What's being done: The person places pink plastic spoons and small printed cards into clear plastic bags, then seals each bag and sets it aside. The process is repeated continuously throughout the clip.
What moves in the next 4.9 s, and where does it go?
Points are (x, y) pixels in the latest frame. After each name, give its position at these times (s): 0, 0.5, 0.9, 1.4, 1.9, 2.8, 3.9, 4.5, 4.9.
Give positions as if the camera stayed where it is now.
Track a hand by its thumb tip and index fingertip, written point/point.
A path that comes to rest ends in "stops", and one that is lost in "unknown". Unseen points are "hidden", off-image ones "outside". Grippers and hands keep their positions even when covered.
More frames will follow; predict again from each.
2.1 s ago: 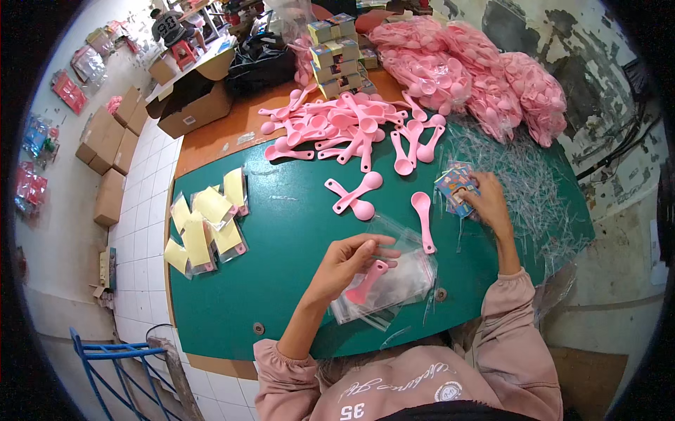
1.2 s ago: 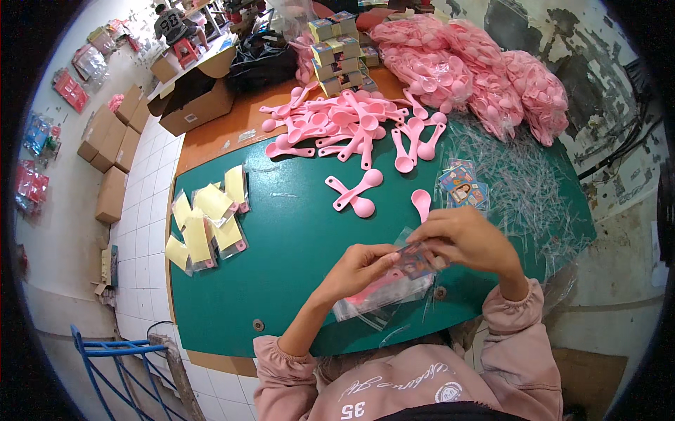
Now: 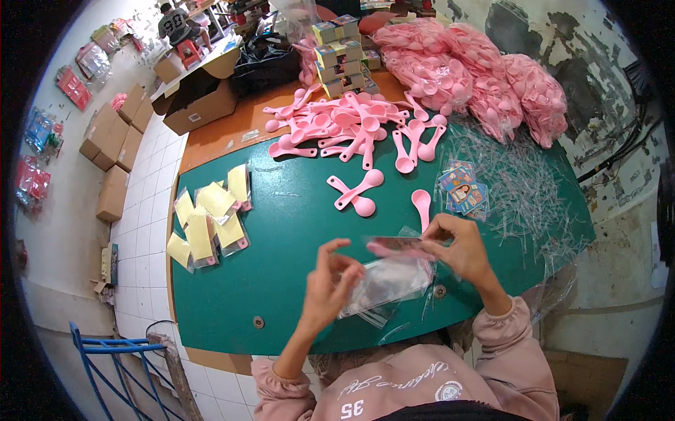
pink plastic spoon: (399, 252) (390, 249) (389, 260) (389, 259) (389, 259) (381, 264) (391, 287) (388, 289) hidden
printed card with yellow back: (397, 245) (379, 245) (380, 256) (379, 255) (379, 256) (371, 261) (383, 283) (380, 285) (244, 232)
clear plastic bag: (401, 248) (382, 256) (382, 265) (381, 267) (382, 266) (374, 274) (384, 286) (380, 287) (245, 234)
left hand: (361, 272)/(345, 235) (375, 310)/(361, 277) (379, 308)/(368, 274) (378, 307)/(385, 293) (375, 312)/(374, 285) (368, 308)/(377, 302) (381, 325)/(376, 321) (369, 319)/(364, 299) (316, 257)/(308, 244)
right hand: (416, 252)/(423, 243) (395, 317)/(393, 307) (391, 324)/(390, 314) (481, 223)/(481, 217) (395, 325)/(395, 316) (466, 261)/(461, 229) (408, 310)/(409, 308) (408, 304)/(408, 285) (426, 235)/(435, 219)

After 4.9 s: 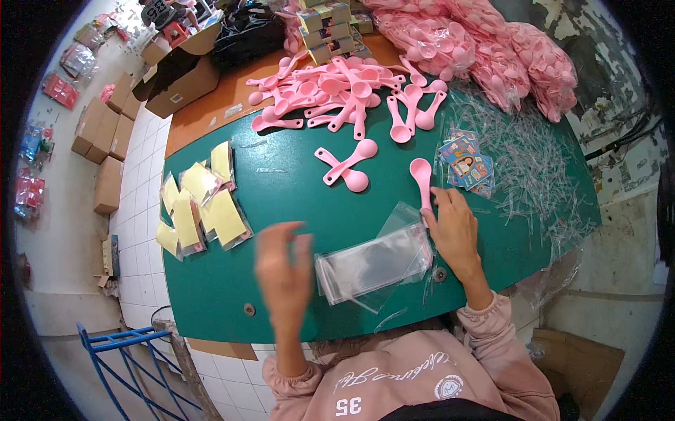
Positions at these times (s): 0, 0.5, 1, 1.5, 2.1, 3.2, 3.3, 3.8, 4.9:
pink plastic spoon: (424, 186) (431, 194) (432, 224) (398, 268) (372, 287) (386, 299) (388, 298) (397, 286) (376, 259)
printed card with yellow back: hidden hidden hidden (467, 167) (468, 164) (430, 272) (428, 275) (397, 273) (362, 254)
clear plastic bag: (374, 263) (381, 261) (381, 269) (394, 275) (380, 266) (406, 285) (406, 285) (400, 280) (368, 267)
left hand: (304, 239)/(294, 225) (380, 242)/(383, 227) (391, 245)/(394, 239) (402, 252)/(406, 237) (369, 239)/(392, 241) (401, 268)/(414, 255) (402, 269)/(415, 253) (376, 289)/(380, 248) (372, 321)/(344, 285)
right hand: (425, 212)/(435, 194) (447, 199)/(445, 184) (453, 208)/(476, 192) (419, 235)/(425, 229) (481, 167)/(490, 155) (447, 251)/(435, 231) (440, 256)/(430, 236) (421, 270)/(421, 253) (399, 326)/(396, 316)

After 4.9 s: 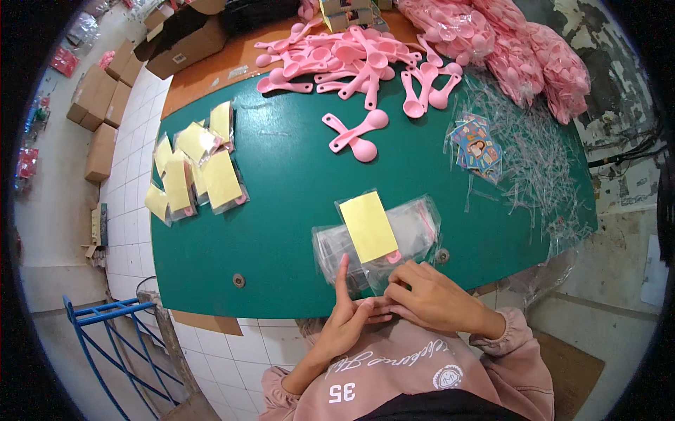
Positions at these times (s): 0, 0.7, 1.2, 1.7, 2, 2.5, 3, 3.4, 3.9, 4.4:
pink plastic spoon: (382, 234) (378, 235) (380, 236) (398, 252) (396, 255) (394, 257) hidden hidden hidden hidden
printed card with yellow back: (368, 226) (367, 226) (370, 226) (387, 241) (386, 246) (384, 248) (220, 173) stops
clear plastic bag: (372, 241) (370, 248) (371, 242) (388, 253) (386, 252) (385, 252) (223, 176) stops
pink plastic spoon: (359, 131) (359, 131) (359, 131) (359, 131) (359, 131) (359, 131) (360, 130) (402, 120) (433, 179) (422, 172)
clear plastic bag: hidden hidden hidden hidden hidden hidden (376, 247) (386, 237) (377, 227) (368, 215)
left hand: (370, 299)/(343, 260) (358, 292)/(337, 253) (362, 291)/(376, 288) (370, 300)/(369, 289) (373, 299)/(371, 293) (373, 292)/(369, 287) (253, 209)/(245, 193) (395, 222)/(395, 203) (389, 204)/(386, 195) (369, 181)/(364, 173)
right hand: (399, 307)/(397, 296) (461, 282)/(461, 267) (416, 283)/(416, 255) (410, 291)/(416, 283) (408, 279)/(411, 275) (407, 277)/(411, 266) (369, 162)/(360, 146) (401, 128)/(397, 117) (437, 145)/(438, 139) (434, 146)/(442, 141)

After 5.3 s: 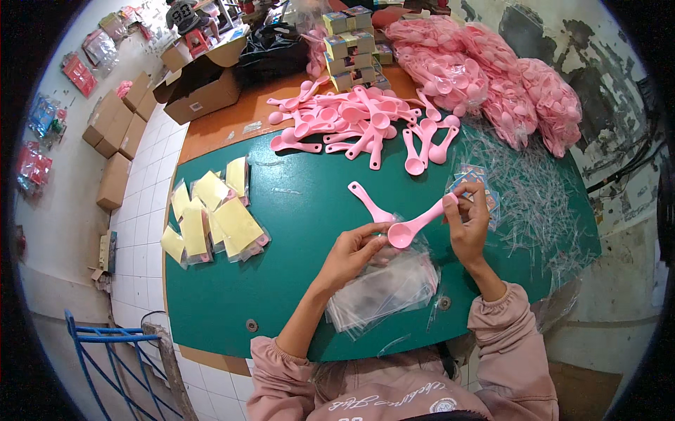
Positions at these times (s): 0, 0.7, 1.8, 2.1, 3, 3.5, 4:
pink plastic spoon: (422, 221) (377, 271) (369, 280) (370, 281) (374, 288) (367, 279) (362, 279)
printed card with yellow back: hidden (481, 199) (443, 210) (430, 238) (418, 260) (405, 242) (399, 242)
clear plastic bag: (378, 272) (379, 270) (377, 273) (379, 274) (388, 277) (388, 261) (382, 260)
left hand: (387, 238)/(394, 225) (385, 236)/(398, 244) (385, 237)/(399, 237) (390, 239)/(400, 241) (397, 252)/(406, 254) (378, 237)/(387, 243) (379, 236)/(389, 242)
right hand: (445, 199)/(455, 194) (417, 256)/(402, 238) (462, 207)/(463, 184) (451, 222)/(449, 208) (429, 257)/(424, 243) (483, 196)/(478, 182) (523, 171)/(521, 164)

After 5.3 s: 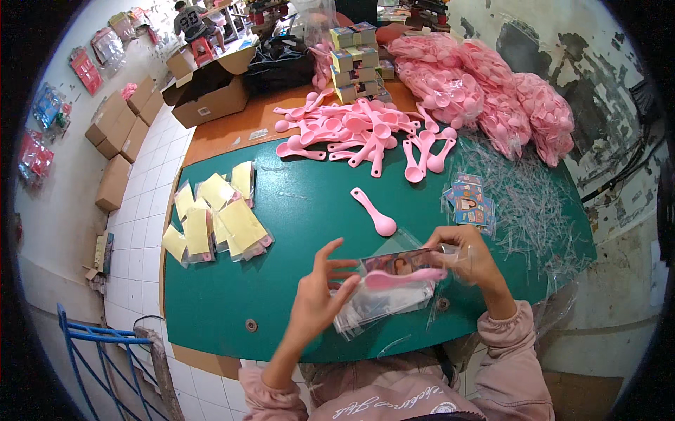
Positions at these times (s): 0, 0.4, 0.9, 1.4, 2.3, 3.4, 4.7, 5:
pink plastic spoon: (404, 278) (391, 270) (392, 273) (393, 276) (394, 297) hidden hidden hidden
printed card with yellow back: (401, 263) (376, 263) (376, 268) (378, 269) (384, 286) (223, 248) stops
clear plastic bag: (411, 265) (378, 278) (379, 282) (381, 286) (386, 291) (225, 251) stops
pink plastic spoon: (373, 213) (373, 213) (373, 213) (373, 213) (373, 213) (371, 205) (412, 231) (400, 246)
clear plastic bag: hidden hidden hidden hidden hidden (383, 292) (376, 273) (373, 283)
left hand: (358, 287)/(349, 250) (371, 320)/(351, 286) (376, 330)/(360, 297) (379, 324)/(387, 314) (377, 334)/(374, 331) (294, 261)/(284, 246) (383, 249)/(384, 234) (386, 251)/(387, 256)
right hand: (422, 266)/(423, 259) (401, 333)/(395, 311) (388, 342)/(390, 333) (519, 215)/(518, 206) (409, 324)/(410, 318) (361, 210)/(365, 197) (426, 205)/(423, 196) (413, 219)/(415, 206)

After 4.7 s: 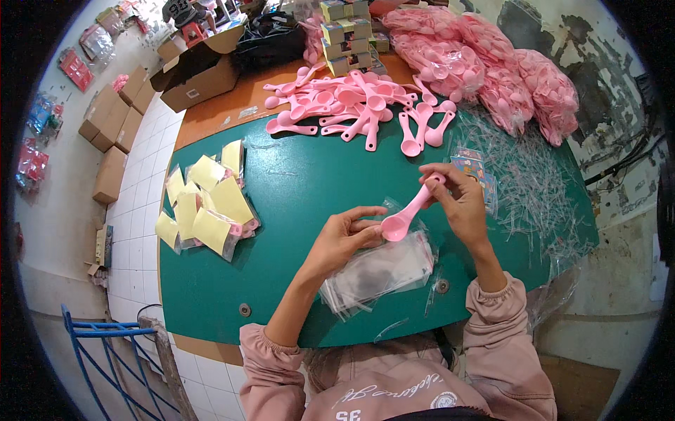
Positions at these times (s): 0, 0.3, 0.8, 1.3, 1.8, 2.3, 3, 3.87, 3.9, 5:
pink plastic spoon: (412, 208) (399, 225) (358, 261) (367, 265) (370, 273) (367, 275) (371, 272) (380, 245) (379, 245) hidden
printed card with yellow back: hidden (476, 189) (471, 182) (456, 177) (433, 237) (406, 237) (398, 242) (391, 224) (389, 224) (369, 185)
clear plastic bag: (374, 253) (371, 264) (368, 237) (378, 248) (378, 265) (384, 262) (388, 254) (396, 232) (395, 231) (369, 197)
left hand: (381, 228)/(383, 212) (384, 230)/(386, 235) (358, 202)/(382, 219) (379, 217)/(394, 224) (396, 232)/(403, 237) (393, 232)/(400, 225) (392, 230)/(391, 235) (348, 248)/(352, 221) (349, 247)/(352, 222) (336, 238)/(333, 220)
right hand: (427, 182)/(424, 172) (414, 196)/(415, 182) (464, 180)/(473, 169) (470, 179)/(467, 170) (425, 229)/(416, 217) (413, 232)/(408, 218) (510, 150)/(507, 148) (413, 224)/(420, 222) (413, 223)/(419, 222) (371, 249)/(367, 239)

